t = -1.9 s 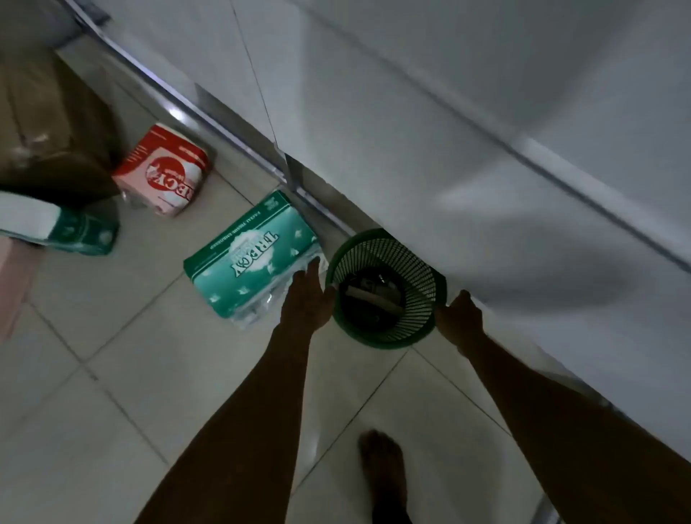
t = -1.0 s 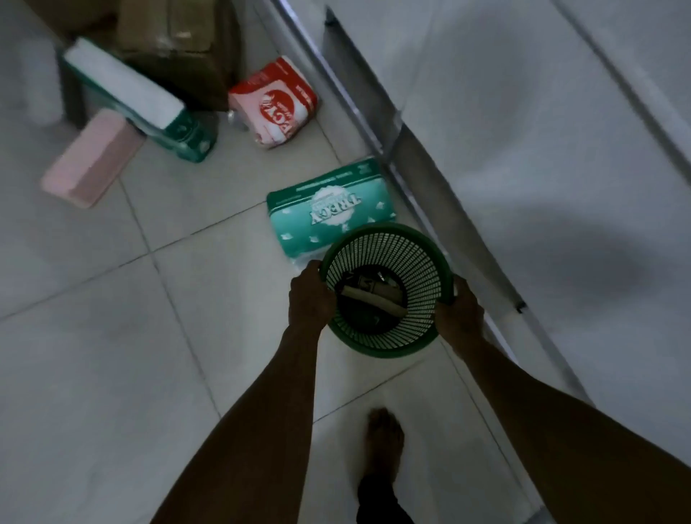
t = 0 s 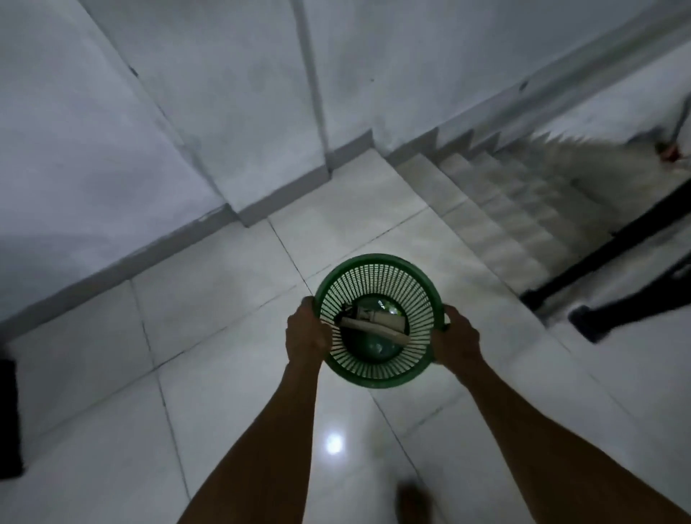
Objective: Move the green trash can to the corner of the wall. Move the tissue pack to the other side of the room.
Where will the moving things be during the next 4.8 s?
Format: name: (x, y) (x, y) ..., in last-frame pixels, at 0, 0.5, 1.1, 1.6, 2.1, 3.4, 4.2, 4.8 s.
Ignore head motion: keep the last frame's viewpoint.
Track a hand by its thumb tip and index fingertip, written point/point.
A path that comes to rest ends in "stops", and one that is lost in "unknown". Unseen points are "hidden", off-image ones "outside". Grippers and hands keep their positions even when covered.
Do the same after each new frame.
green mesh trash can: (378, 321) (286, 235) (265, 211) stops
left hand: (317, 320)/(315, 303) (253, 241)/(245, 234) (233, 219)/(226, 210) (239, 215)/(227, 212) (360, 228)/(355, 207) outside outside outside
right hand: (432, 330)/(433, 311) (313, 227)/(317, 215) (291, 204)/(294, 187) (289, 199)/(301, 185) (436, 223)/(457, 207) outside outside outside

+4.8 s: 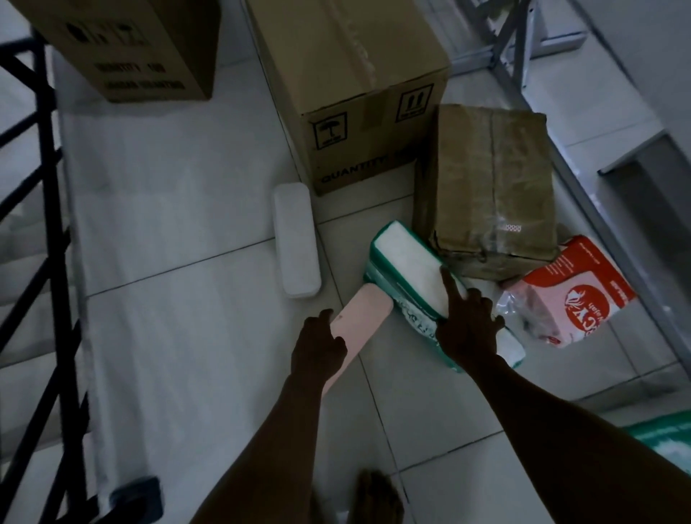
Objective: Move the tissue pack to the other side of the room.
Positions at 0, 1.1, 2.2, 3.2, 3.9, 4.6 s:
green tissue pack: (437, 297) outside hidden outside outside outside
left hand: (338, 337)/(328, 307) outside unknown
right hand: (437, 323)/(451, 267) outside unknown

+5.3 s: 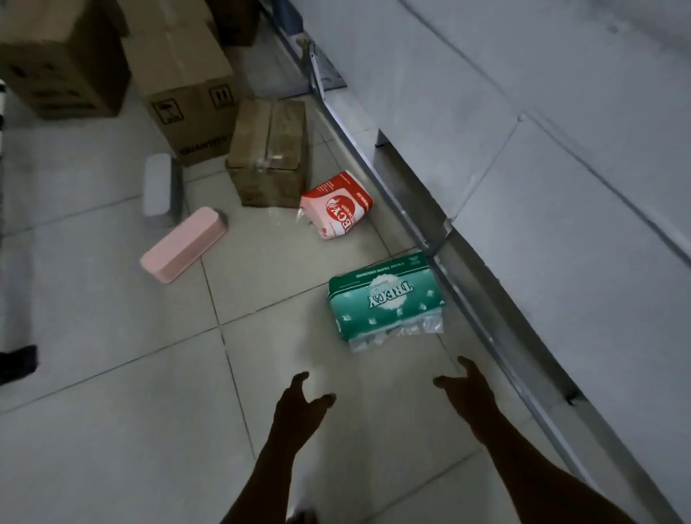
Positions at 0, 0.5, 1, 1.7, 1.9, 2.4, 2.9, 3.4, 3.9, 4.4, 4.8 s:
green tissue pack with loose plastic: (385, 298) (385, 298) (387, 300) (350, 298) (309, 316) outside outside outside outside hidden hidden
left hand: (335, 393)/(307, 373) (355, 303)/(329, 293) (363, 293)/(332, 291) (320, 302)/(279, 298) (268, 338)/(214, 339) outside unknown
right hand: (432, 381)/(457, 359) (419, 297)/(431, 282) (409, 283)/(412, 273) (375, 280)/(371, 253) (332, 297)/(324, 258) outside unknown

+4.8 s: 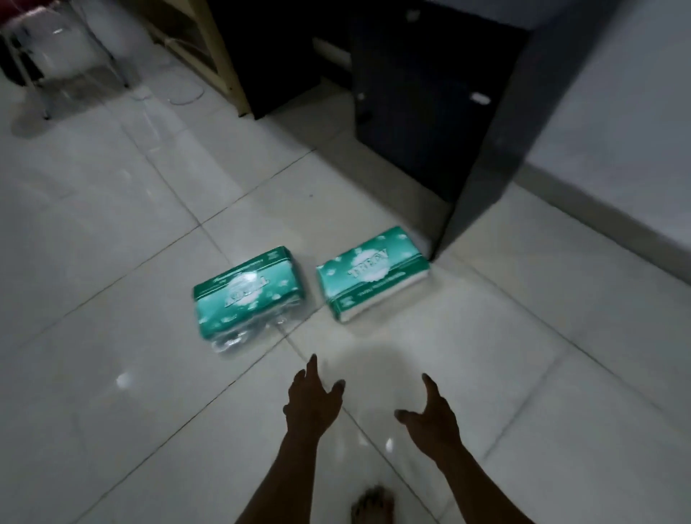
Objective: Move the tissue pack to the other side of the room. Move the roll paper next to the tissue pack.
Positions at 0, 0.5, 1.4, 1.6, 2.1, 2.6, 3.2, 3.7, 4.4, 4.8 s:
red and white paper pack: hidden hidden hidden hidden hidden hidden hidden outside outside (251, 423)
left hand: (341, 380)/(309, 355) outside unknown

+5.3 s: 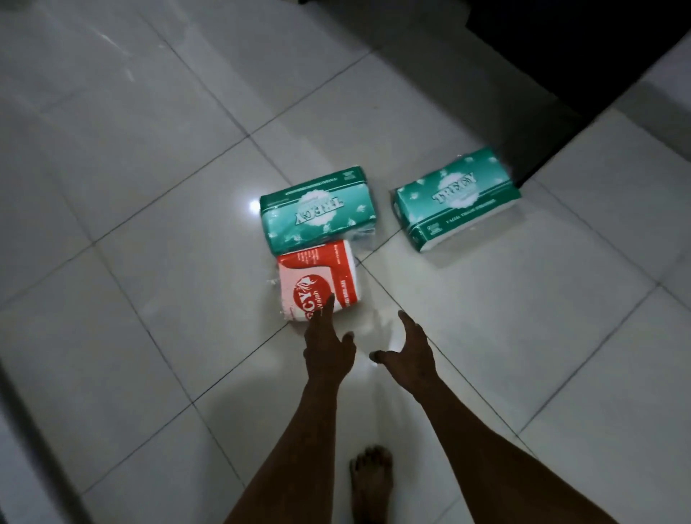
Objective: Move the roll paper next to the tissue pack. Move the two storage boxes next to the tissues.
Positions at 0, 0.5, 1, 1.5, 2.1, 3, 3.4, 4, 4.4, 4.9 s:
left hand: (355, 337)/(333, 299) outside unknown
right hand: (376, 355)/(407, 315) outside unknown

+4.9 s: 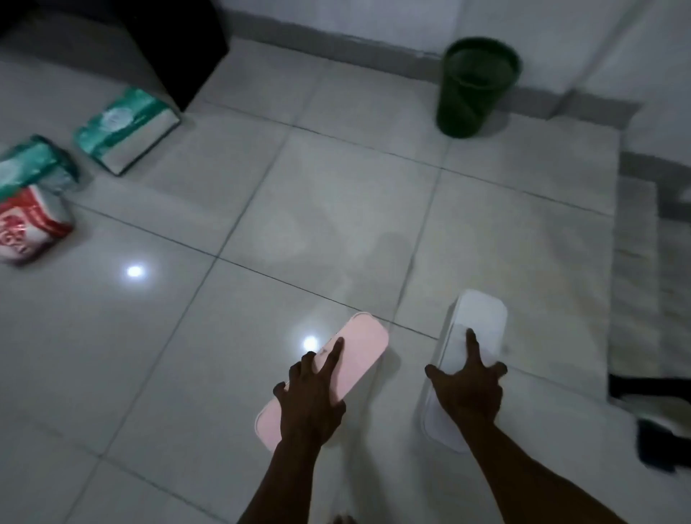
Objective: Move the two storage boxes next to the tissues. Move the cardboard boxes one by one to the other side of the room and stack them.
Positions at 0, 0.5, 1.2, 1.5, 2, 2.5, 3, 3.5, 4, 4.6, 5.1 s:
pink oblong storage box: (322, 381) (150, 271) (60, 194) (59, 195) (69, 192) (75, 189) (54, 169) hidden hidden hidden hidden
white oblong storage box: (465, 367) (270, 227) (159, 173) (152, 171) (155, 177) (155, 176) (150, 181) (150, 181) hidden hidden hidden
left hand: (345, 394)/(332, 334) (173, 270)/(144, 224) (90, 206)/(61, 177) (86, 207)/(62, 181) (99, 201)/(71, 185) (106, 197)/(73, 187) (100, 190)/(79, 176) (301, 234)/(300, 189) outside outside outside
right hand: (425, 364)/(471, 331) (224, 222)/(254, 186) (125, 176)/(146, 149) (121, 178)/(138, 152) (124, 185)/(140, 157) (125, 185)/(139, 156) (141, 187)/(168, 165) (369, 293)/(424, 285) outside unknown

